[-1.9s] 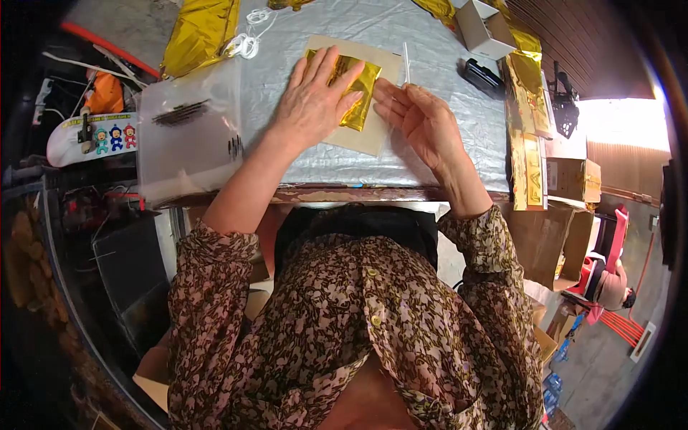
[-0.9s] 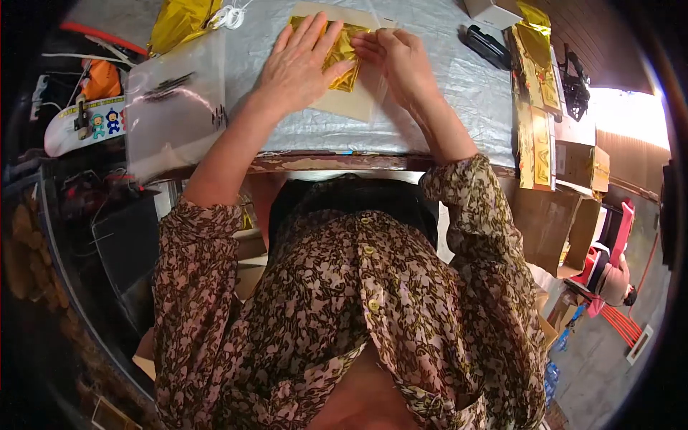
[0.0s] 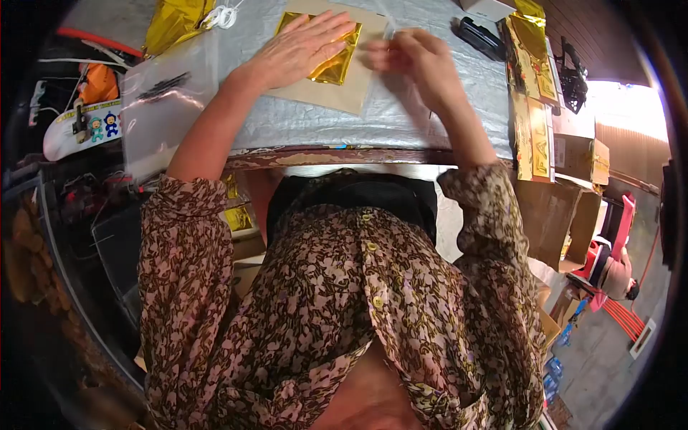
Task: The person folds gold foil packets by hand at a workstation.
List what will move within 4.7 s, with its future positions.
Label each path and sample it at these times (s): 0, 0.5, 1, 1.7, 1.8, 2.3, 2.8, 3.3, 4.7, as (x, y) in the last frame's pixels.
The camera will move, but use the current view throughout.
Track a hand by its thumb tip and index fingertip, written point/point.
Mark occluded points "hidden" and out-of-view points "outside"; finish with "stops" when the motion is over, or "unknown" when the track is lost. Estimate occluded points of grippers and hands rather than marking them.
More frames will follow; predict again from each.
thin white plastic strip: (387, 27) (399, 45) (409, 64) (381, 91) (380, 86) (401, 60) (369, 95) stops
left hand: (338, 49)/(351, 22) (355, 50)/(352, 19) (368, 67)/(351, 19) (349, 47)/(353, 20) stops
right hand: (401, 33)/(388, 38) (439, 72)/(434, 74) (431, 67)/(423, 64) (407, 85)/(398, 86) (409, 83)/(399, 84) (424, 59)/(417, 59) (394, 96)/(391, 98) (393, 97)/(393, 96) (384, 98)/(389, 99)

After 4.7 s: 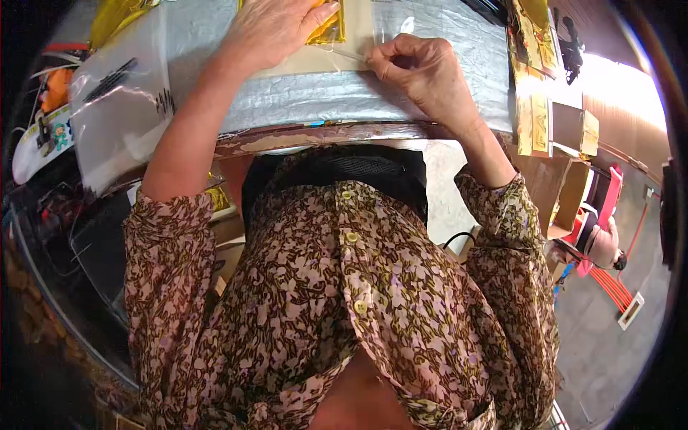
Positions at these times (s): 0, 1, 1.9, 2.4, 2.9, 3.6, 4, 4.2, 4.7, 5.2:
thin white plastic strip: (349, 55) (353, 56) (347, 55) (345, 57) (349, 56) (346, 57) (344, 55) (339, 57) (340, 58) (340, 30)
right hand: (370, 62)/(375, 63) (379, 70)/(380, 71) (369, 68)/(371, 66) (373, 71)/(372, 75) (374, 69)/(372, 71) (372, 75)/(376, 70) (363, 76)/(375, 78) (357, 76)/(369, 80) (360, 74)/(367, 81) (424, 59)/(430, 64)

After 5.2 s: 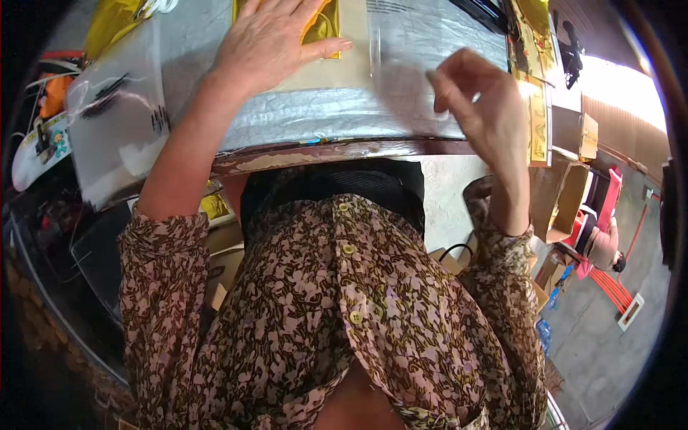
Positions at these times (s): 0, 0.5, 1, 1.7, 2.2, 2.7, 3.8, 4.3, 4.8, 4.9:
thin white plastic strip: (335, 45) (334, 12) (333, 23) (367, 9) (390, 1) (400, 44) (370, 49) (348, 68) (333, 71) (332, 70)
left hand: (329, 45)/outside (348, 61)/outside (313, 37)/outside (327, 37)/outside (315, 19)/outside (316, 20)/outside stops
right hand: (421, 76)/(427, 80) (360, 31)/(361, 18) (360, 37)/(359, 21) outside/(428, 2) (419, 2)/(404, 11) (424, 65)/(421, 56) (399, 63)/(390, 57) (378, 78)/(376, 69) (354, 87)/(362, 79) (350, 89)/(358, 82)

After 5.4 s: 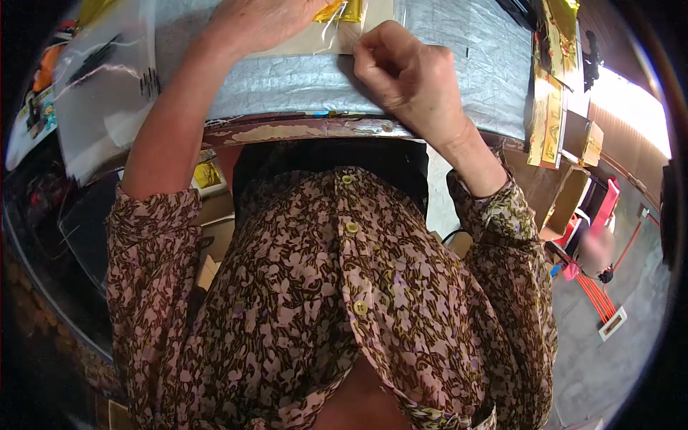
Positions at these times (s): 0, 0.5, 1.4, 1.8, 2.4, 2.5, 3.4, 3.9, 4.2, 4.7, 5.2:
gold foil on cardboard in a clear sleeve: (317, 13) (317, 10) (316, 7) (315, 6) (314, 4) (314, 4) (315, 8) (316, 8) outside outside outside
thin white plastic strip: (348, 34) (346, 40) (344, 39) (342, 37) (355, 42) (353, 40) (346, 40) (355, 42) (358, 39) outside outside
right hand: (361, 57)/(368, 52) (356, 64)/(364, 66) (350, 60)/(355, 62) (351, 57)/(358, 60) (362, 66)/(368, 70) (359, 62)/(365, 66) (350, 61)/(353, 68) (364, 66)/(369, 72) (363, 66)/(369, 74) (389, 10)/outside (386, 15)/outside

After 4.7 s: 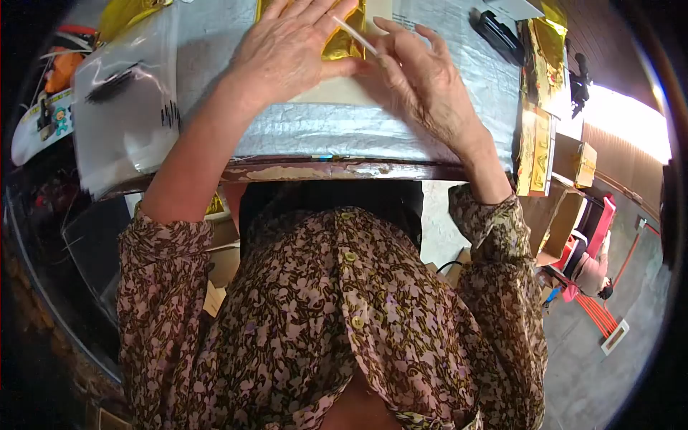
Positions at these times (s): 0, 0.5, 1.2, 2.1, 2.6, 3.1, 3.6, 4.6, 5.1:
thin white plastic strip: (356, 35) (361, 46) (366, 18) (506, 28) (453, 12) (449, 13) (438, 19) outside hidden
left hand: (361, 69)/outside (356, 73)/outside (355, 62)/outside (351, 62)/outside (398, 60)/(369, 24) (394, 57)/(364, 32) (387, 38)/(369, 35) (373, 72)/outside (380, 2)/outside
right hand: (388, 63)/(382, 49) (385, 65)/(374, 47) (387, 46)/(386, 29) (506, 53)/(495, 56) (453, 35)/(442, 44) (449, 32)/(438, 41) (446, 43)/(440, 51) outside (451, 57)/(471, 27)

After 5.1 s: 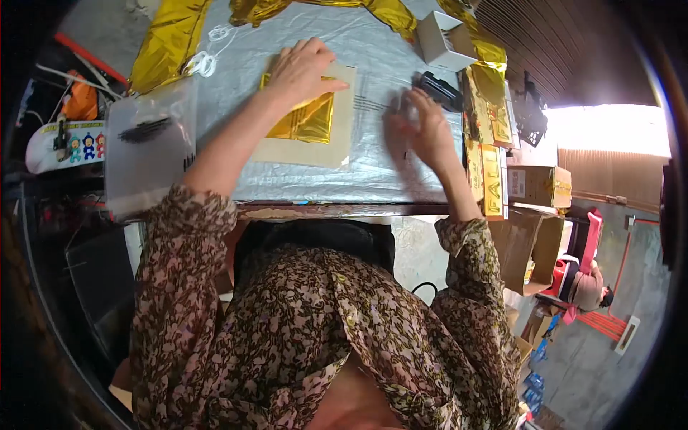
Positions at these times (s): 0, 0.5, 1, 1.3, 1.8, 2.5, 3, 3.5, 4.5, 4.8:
gold foil on cardboard in a clear sleeve: (301, 111) (291, 130) (271, 133) (227, 121) (226, 44) (330, 97) (344, 129) (342, 138) (345, 152) (345, 152)
empty clear plastic bag with printed text: (369, 104) (369, 104) (345, 112) (324, 98) hidden hidden hidden (310, 36) stops
left hand: (339, 84)/(331, 58) (336, 93)/(304, 73) (311, 89)/(282, 86) (262, 71)/(234, 72) outside/(186, 6) (260, 43)/(288, 44) (289, 81)/(304, 79) (314, 82)/(315, 82) (307, 101)/(314, 95) (291, 109)/(314, 103)
right hand: (396, 118)/(410, 90) (382, 127)/(402, 94) (361, 132)/(373, 98) (353, 120)/(365, 87) (328, 43)/(348, 25) (392, 64)/(386, 62) (396, 93)/(390, 93) (383, 102)/(383, 96) (382, 110)/(384, 106) (387, 116)/(384, 108)

